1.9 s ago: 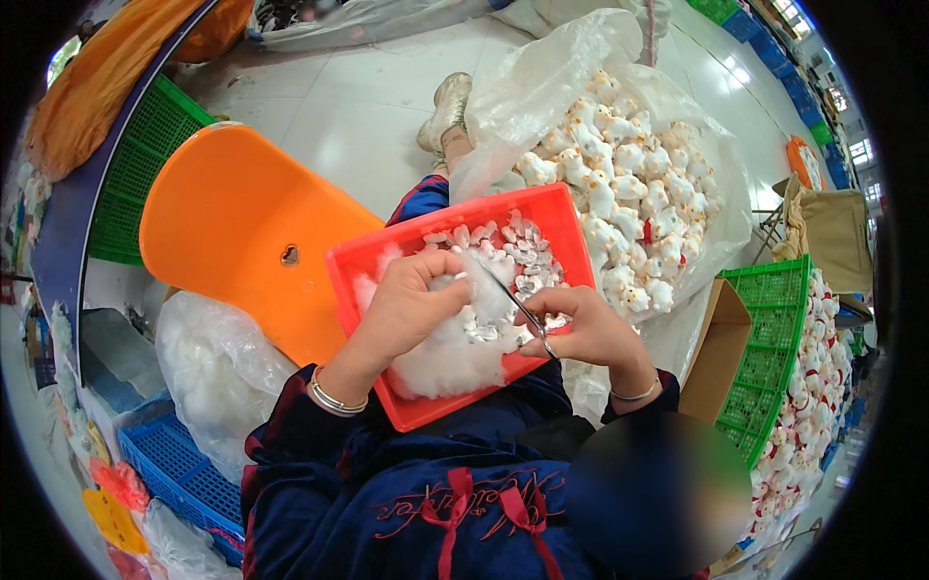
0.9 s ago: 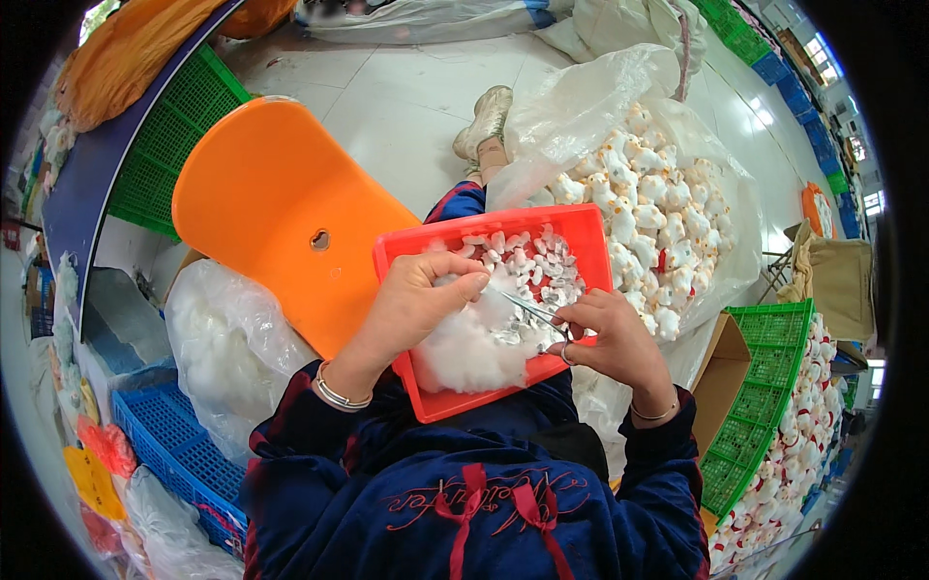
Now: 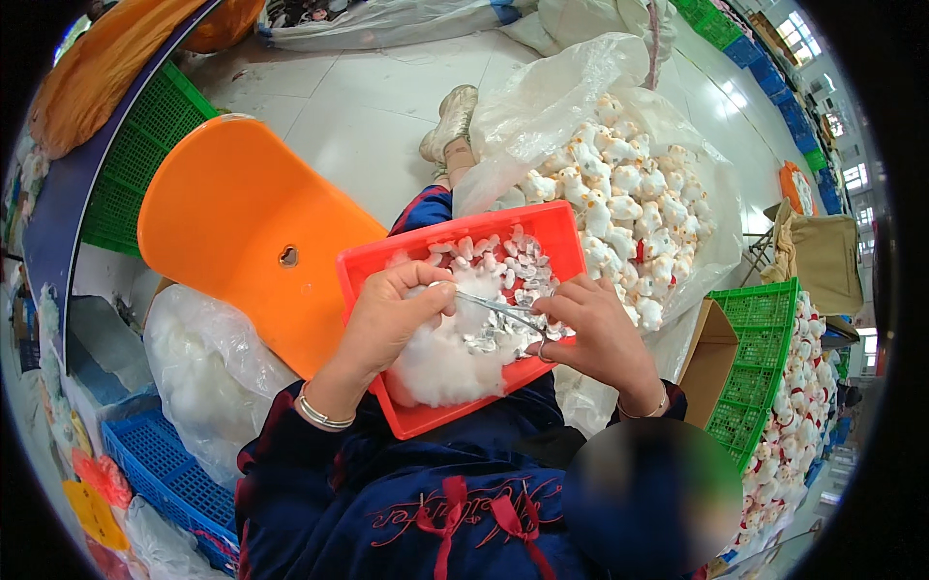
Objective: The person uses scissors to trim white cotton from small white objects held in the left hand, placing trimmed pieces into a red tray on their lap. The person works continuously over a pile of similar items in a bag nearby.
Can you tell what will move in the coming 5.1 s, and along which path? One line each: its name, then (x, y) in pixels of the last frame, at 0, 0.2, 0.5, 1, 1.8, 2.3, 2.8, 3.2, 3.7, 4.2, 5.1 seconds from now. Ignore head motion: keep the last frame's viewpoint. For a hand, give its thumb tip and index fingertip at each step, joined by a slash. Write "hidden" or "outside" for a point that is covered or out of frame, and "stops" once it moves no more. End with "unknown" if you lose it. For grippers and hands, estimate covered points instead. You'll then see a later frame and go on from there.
metal scissors: (508, 310) (514, 315) (517, 315) (528, 317) (525, 323) (530, 304) (514, 320) (519, 322) (526, 324) (521, 322) (585, 310)
small white piece with cotton: (454, 293) (466, 298) (460, 293) (471, 285) (467, 295) (468, 283) (451, 294) (453, 291) (473, 293) (456, 281) (430, 261)
left hand: (447, 288)/(452, 283) (456, 295)/(462, 291) (445, 290)/(449, 288) (454, 287)/(461, 283) (459, 297)/(462, 293) (455, 285)/(465, 280) (446, 300)/(452, 300) (440, 290)/(445, 285) (461, 299)/(466, 291) (452, 282)/(454, 277) (415, 260)/(427, 251)
right hand: (538, 356)/(539, 313) (537, 354)/(537, 321) (545, 356)/(542, 313) (542, 354)/(540, 318) (547, 359)/(544, 318) (549, 340)/(548, 308) (548, 353)/(546, 322) (547, 361)/(546, 328) (549, 357)/(546, 329) (548, 365)/(547, 319) (596, 360)/(605, 318)

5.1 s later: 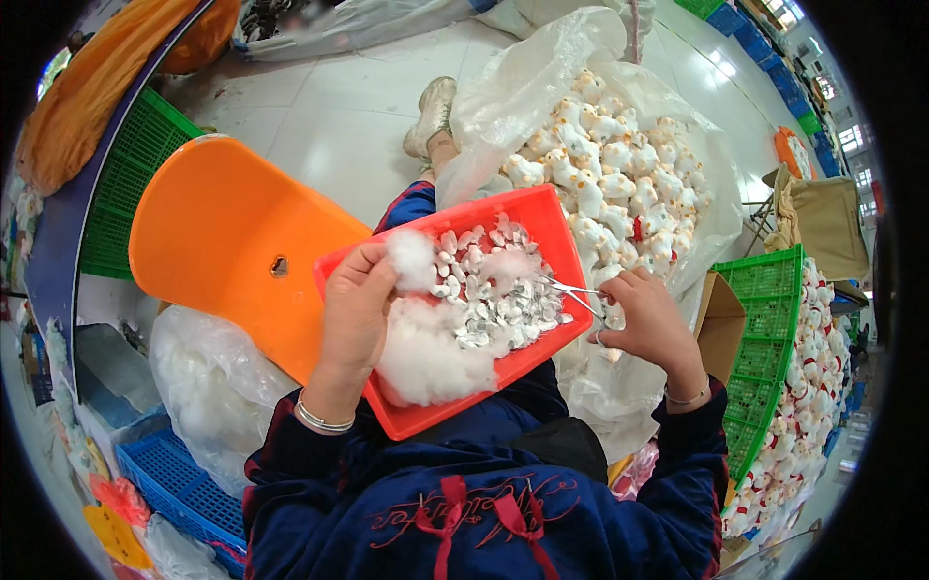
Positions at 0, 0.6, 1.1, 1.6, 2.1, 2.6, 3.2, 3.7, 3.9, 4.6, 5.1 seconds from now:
metal scissors: (578, 294) (517, 293) (538, 308) (511, 299) (499, 301) (498, 307) (497, 308) (496, 310) (496, 297) (504, 282) (485, 295)
small white piece with cotton: (408, 260) (454, 274) (448, 288) (454, 286) (444, 284) (452, 292) (446, 292) (450, 303) (446, 283) stops
left hand: (392, 260)/(404, 249) (440, 280)/(450, 276) (449, 297)/(449, 290) (442, 289)/(452, 276) (432, 277)/(438, 271) (444, 289)/(451, 282) (432, 292)/(444, 281) (443, 295)/(447, 294) (434, 276)/(439, 278) (422, 278)/(430, 273) (432, 278)/(441, 273)
right hand: (593, 346)/(599, 301) (553, 333)/(550, 298) (563, 348)/(555, 294) (549, 338)/(543, 306) (541, 330)/(535, 283) (532, 344)/(525, 313) (529, 352)/(523, 314) (534, 348)/(529, 310) (534, 340)/(532, 286) (531, 336)/(524, 284) (522, 339)/(514, 302)

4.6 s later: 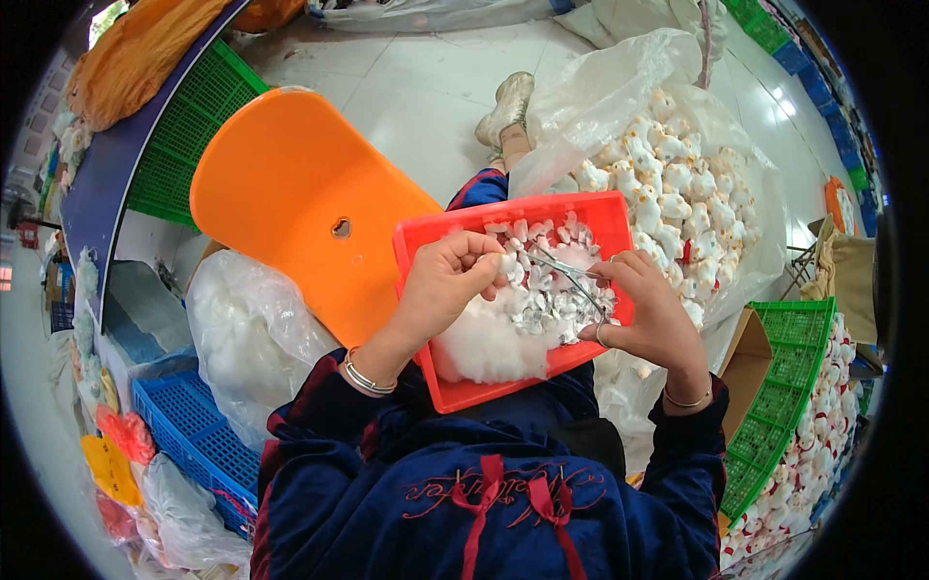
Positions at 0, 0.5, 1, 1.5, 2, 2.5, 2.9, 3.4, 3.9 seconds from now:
metal scissors: (572, 275) (551, 285) (553, 280) (528, 311) (525, 281) (524, 276) (521, 280) (527, 275) (528, 272)
small white piece with cotton: (508, 265) (514, 265) (505, 259) (510, 248) (498, 237) (485, 234) (494, 237) (482, 232) (484, 230)
left hand: (496, 258)/(503, 255) (506, 260)/(514, 257) (493, 248)/(502, 249) (505, 252)/(509, 237) (496, 247)/(502, 235) (488, 248)/(492, 243) (495, 253)/(495, 256) (485, 246)/(499, 240) (488, 245)/(500, 238)
right hand: (588, 331)/(590, 281) (578, 333)/(576, 297) (577, 326)/(578, 285) (518, 348)/(523, 352) (526, 330)/(542, 303) (534, 333)/(549, 297) (523, 334)/(539, 314) (541, 332)/(553, 292) (546, 328)/(556, 292)

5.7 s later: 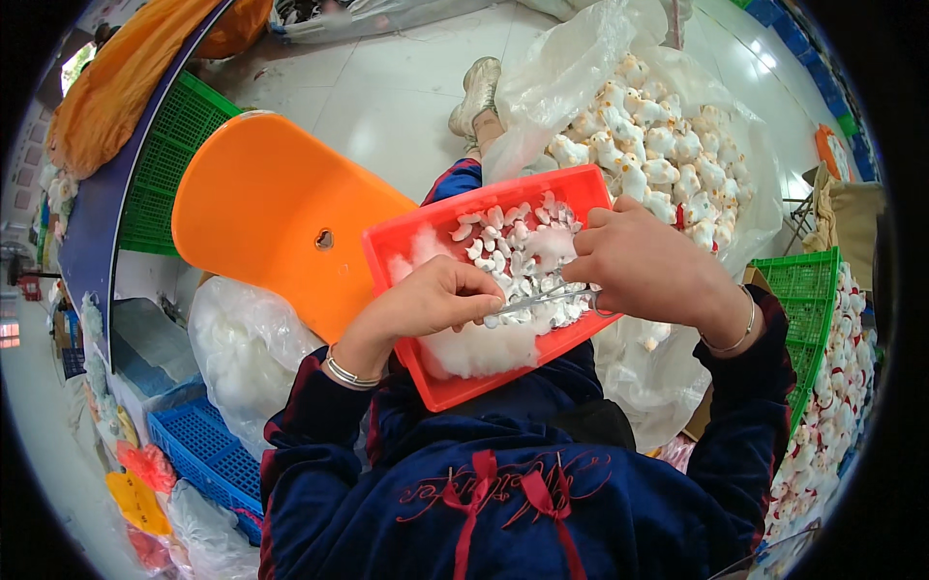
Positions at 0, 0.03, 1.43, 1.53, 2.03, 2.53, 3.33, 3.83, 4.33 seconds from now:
metal scissors: (543, 299) (544, 298) (561, 274) (564, 270) (545, 289) (540, 295) (544, 287) (551, 288) (541, 293)
left hand: (495, 296)/(497, 303) (496, 294)/(499, 301) (478, 275)/(476, 268) (478, 275)/(476, 268) (502, 284)/(513, 260) (484, 264)/(490, 257) (488, 261)/(491, 264) (482, 259)/(487, 256) (488, 268)/(497, 262)
right hand: (600, 297)/(587, 285) (600, 298)/(587, 284) (582, 299)/(585, 285) (588, 298)/(589, 285) (571, 331)/(566, 300) (569, 335)/(570, 308) (582, 323)/(577, 290) (586, 331)/(582, 296) (572, 334)/(569, 305)

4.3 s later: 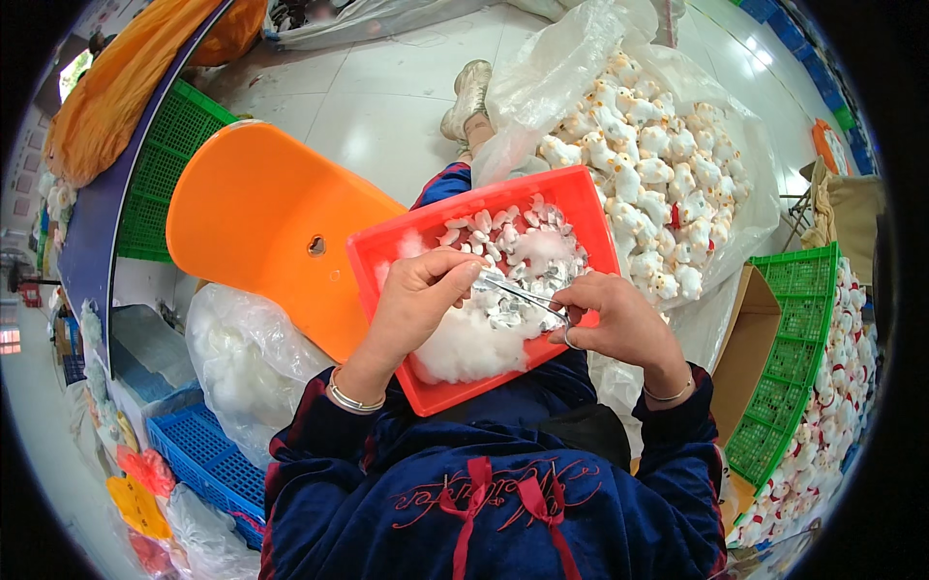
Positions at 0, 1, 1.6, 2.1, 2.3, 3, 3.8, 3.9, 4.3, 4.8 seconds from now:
metal scissors: (528, 296) (531, 310) (540, 312) (549, 303) (542, 299) (531, 305) (523, 296) (524, 297) (521, 301) (518, 301)
left hand: (474, 272)/(483, 266) (486, 288)/(493, 251) (478, 284)/(475, 283) (462, 267)/(459, 277) (477, 266)/(466, 287) (470, 263)/(474, 263) (473, 276)/(480, 263) (467, 273)/(474, 258) (472, 262)/(480, 262) (472, 263)/(475, 256)
right hand: (561, 337)/(557, 308) (551, 351)/(548, 321) (566, 359)/(571, 331) (586, 346)/(584, 322) (591, 337)/(588, 308) (561, 350)/(565, 322) (532, 345)/(540, 319) (536, 344)/(545, 318) (537, 347)/(545, 321) (531, 357)/(537, 320)

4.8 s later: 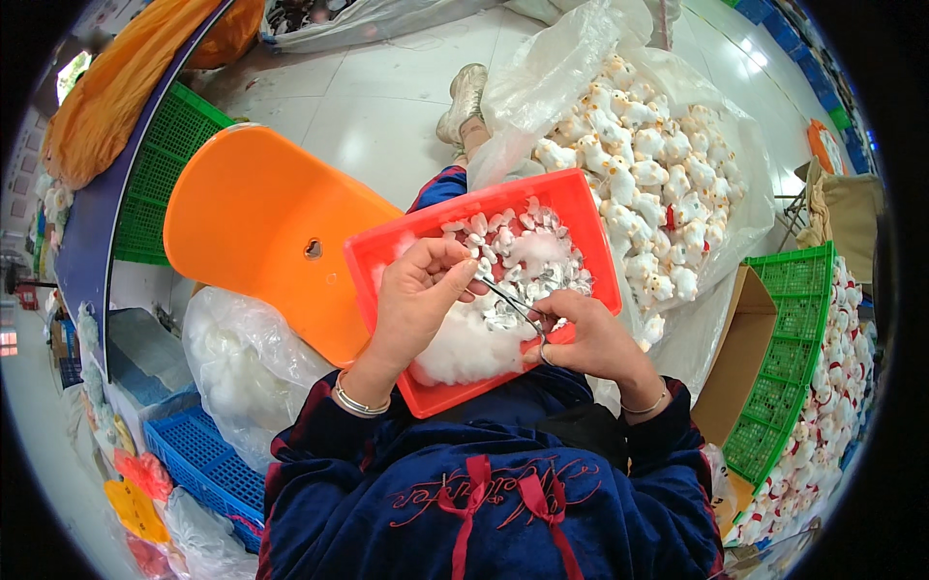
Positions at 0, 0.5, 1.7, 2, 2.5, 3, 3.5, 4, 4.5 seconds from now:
metal scissors: (514, 303) (511, 304) (523, 344) (533, 343) (561, 333) (551, 327) (537, 314) (518, 315) (523, 305)
small white fabric piece: (476, 271) (472, 274) (464, 317) (477, 314) hidden hidden hidden hidden hidden
small white fabric piece: hidden hidden hidden hidden hidden (497, 289) (488, 274) stops
left hand: (469, 265)/(472, 258) (462, 281)/(465, 270) (472, 330)/(473, 325) (479, 330)/(490, 324) (443, 283)/(456, 263) (488, 296)/(493, 295) (485, 278)/(484, 272) stops
right hand: (528, 358)/(533, 321) (526, 361)/(531, 331) (553, 391)/(540, 364) (554, 390)/(556, 372) (578, 380)/(582, 368) (573, 376)/(575, 359) (552, 373)/(556, 344) (522, 364)/(529, 347) (511, 358)/(521, 343)

